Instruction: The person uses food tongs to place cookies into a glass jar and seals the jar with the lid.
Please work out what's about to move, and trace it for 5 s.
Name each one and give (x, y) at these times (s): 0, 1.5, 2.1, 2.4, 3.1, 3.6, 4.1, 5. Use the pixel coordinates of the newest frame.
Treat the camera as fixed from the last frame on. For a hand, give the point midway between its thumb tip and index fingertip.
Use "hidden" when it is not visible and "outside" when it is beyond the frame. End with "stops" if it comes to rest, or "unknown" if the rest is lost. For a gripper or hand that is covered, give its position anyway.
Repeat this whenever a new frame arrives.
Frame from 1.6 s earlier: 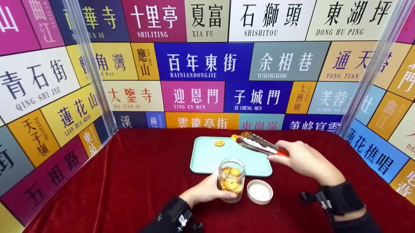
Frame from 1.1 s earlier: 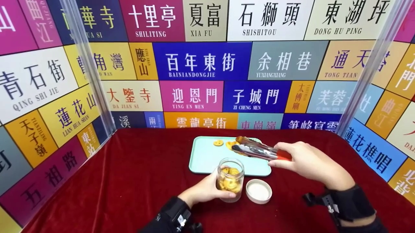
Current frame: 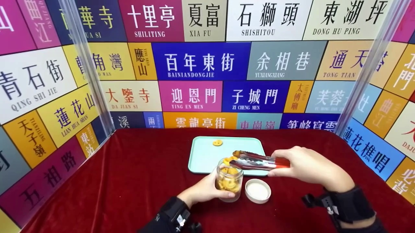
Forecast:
metal tongs with red handles: (261, 162) (267, 150) (260, 159) (250, 150) (232, 147) (230, 146) (231, 147) (248, 144)
round golden cookie: (218, 142) (218, 142) (218, 142) (218, 142) (218, 142) (219, 141) (222, 142) (233, 138)
right hand: (275, 168) (278, 157) (271, 163) (258, 155) (239, 152) (235, 148) (238, 148) (256, 149)

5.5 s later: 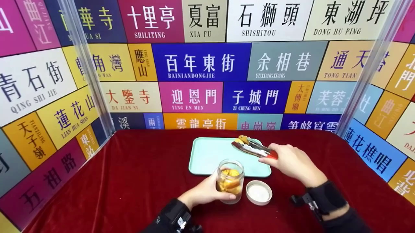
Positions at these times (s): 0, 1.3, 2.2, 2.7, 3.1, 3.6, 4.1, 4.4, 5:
metal tongs with red handles: (259, 150) (257, 166) (258, 169) (260, 166) (265, 161) (281, 149) (291, 156) (295, 161) (294, 166)
round golden cookie: (240, 140) (230, 160) (231, 162) (230, 173) stops
right hand: (268, 156) (272, 169) (272, 170) (272, 168) (275, 162) (289, 154) (298, 162) (301, 166) (300, 169)

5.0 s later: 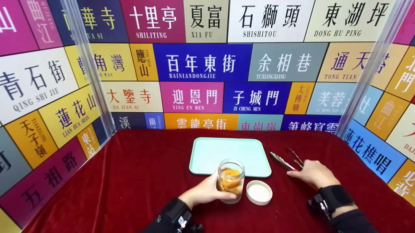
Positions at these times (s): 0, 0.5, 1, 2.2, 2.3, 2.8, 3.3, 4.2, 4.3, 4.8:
white round jar lid: (259, 193) (259, 193) (259, 193) (257, 192) (257, 192) (260, 183) (263, 170) (260, 170) (260, 169) (259, 165)
right hand: (300, 169) (300, 173) (301, 171) (261, 193) (261, 194) (262, 183) (261, 168) (258, 167) (257, 166) (256, 161)

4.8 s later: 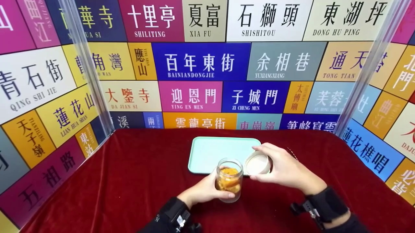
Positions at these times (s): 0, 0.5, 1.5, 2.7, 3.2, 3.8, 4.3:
white round jar lid: (257, 164) (251, 158) (231, 163) stops
right hand: (255, 160) (249, 153) (230, 159) (237, 161) (235, 164) (235, 163) (238, 161)

